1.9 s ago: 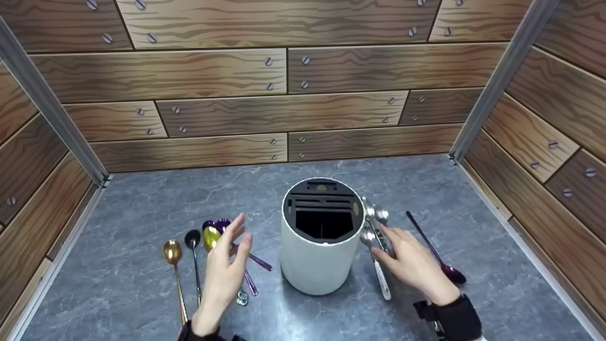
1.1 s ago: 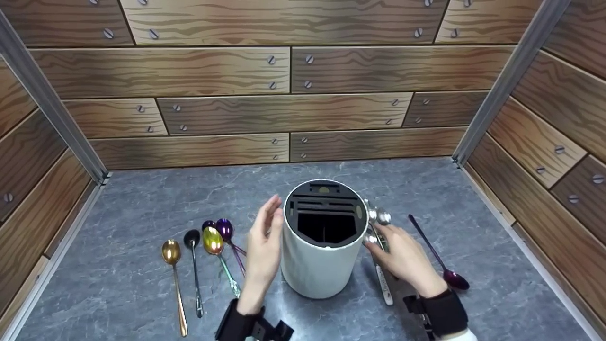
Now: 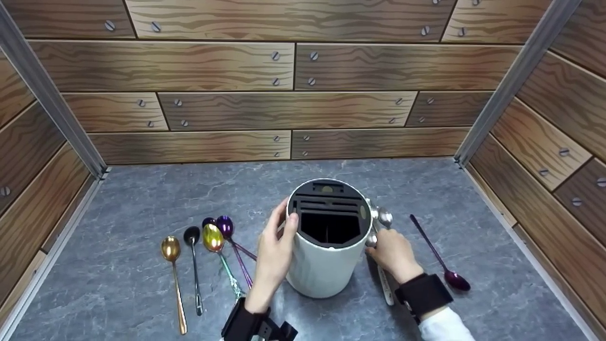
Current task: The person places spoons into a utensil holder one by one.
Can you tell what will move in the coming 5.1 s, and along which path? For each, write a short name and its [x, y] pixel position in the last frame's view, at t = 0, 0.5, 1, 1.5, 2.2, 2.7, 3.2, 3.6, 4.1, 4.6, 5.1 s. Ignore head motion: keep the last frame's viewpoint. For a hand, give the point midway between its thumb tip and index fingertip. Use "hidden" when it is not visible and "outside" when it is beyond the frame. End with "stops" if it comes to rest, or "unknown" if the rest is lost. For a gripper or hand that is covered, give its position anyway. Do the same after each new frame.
white-handled spoon: [382, 272] [382, 274] [380, 258] [399, 223] [426, 219] [426, 231] [379, 223] [363, 221] [352, 224] [344, 223] [333, 229]
right hand: [381, 251] [381, 248] [385, 243] [408, 222] [440, 219] [440, 232] [391, 222] [372, 223] [360, 226] [351, 234] [342, 240]

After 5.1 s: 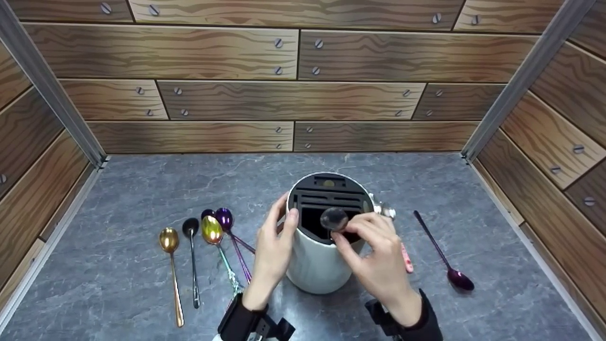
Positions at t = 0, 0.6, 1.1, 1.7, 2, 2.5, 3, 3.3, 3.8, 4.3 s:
right hand: [343, 236] [345, 235] [346, 236] [346, 238] [346, 239] [347, 235] [395, 206] [391, 206] [386, 215] [386, 223]

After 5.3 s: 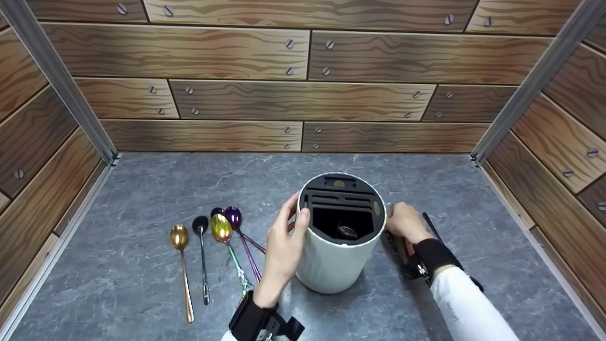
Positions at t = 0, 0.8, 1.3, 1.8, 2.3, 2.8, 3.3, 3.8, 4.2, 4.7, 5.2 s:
black-handled spoon: [395, 244] [405, 225] [424, 217] [455, 218] [486, 234] [484, 240] [448, 213] [401, 206] [381, 205] [370, 210] [364, 214]
right hand: [396, 224] [412, 214] [431, 213] [461, 214] [493, 225] [490, 232] [452, 208] [406, 205] [385, 212] [372, 220] [366, 222]

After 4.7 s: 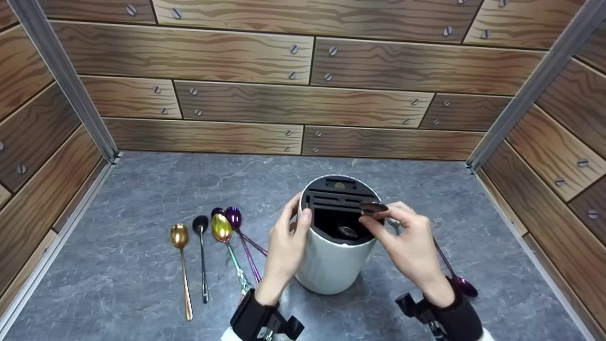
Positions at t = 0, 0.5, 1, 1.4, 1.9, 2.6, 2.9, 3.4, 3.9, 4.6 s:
black-handled spoon: [369, 212] [364, 216] [360, 217] [357, 218] [351, 218] [341, 223] stops
right hand: [371, 222] [365, 224] [364, 228] [363, 232] [369, 235] [359, 227] [365, 224] [401, 223] [406, 221] [401, 222]

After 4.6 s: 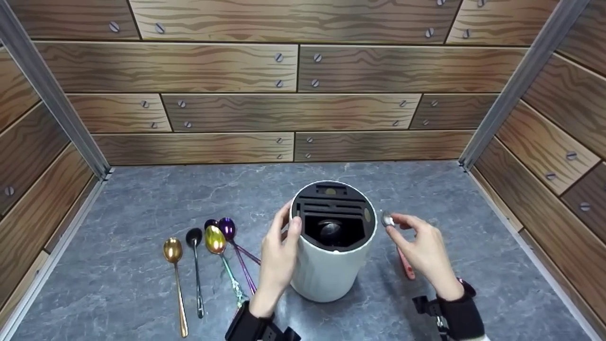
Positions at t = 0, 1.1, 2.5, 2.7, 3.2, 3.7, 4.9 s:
pink-handled spoon: [400, 249] [399, 246] [399, 238] [397, 231] [404, 221] [424, 220] [401, 226]
right hand: [394, 224] [399, 239] [399, 231] [399, 225] [410, 221] [431, 219] [409, 224]

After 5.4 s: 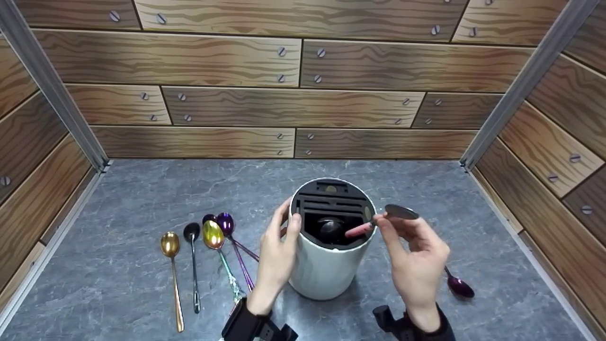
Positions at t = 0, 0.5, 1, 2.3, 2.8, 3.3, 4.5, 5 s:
pink-handled spoon: [381, 221] [365, 221] [356, 219] [349, 223] [347, 222] [344, 224] [341, 238] [341, 238]
right hand: [387, 221] [372, 223] [364, 228] [358, 230] [358, 229] [357, 230] [360, 226] [372, 224]

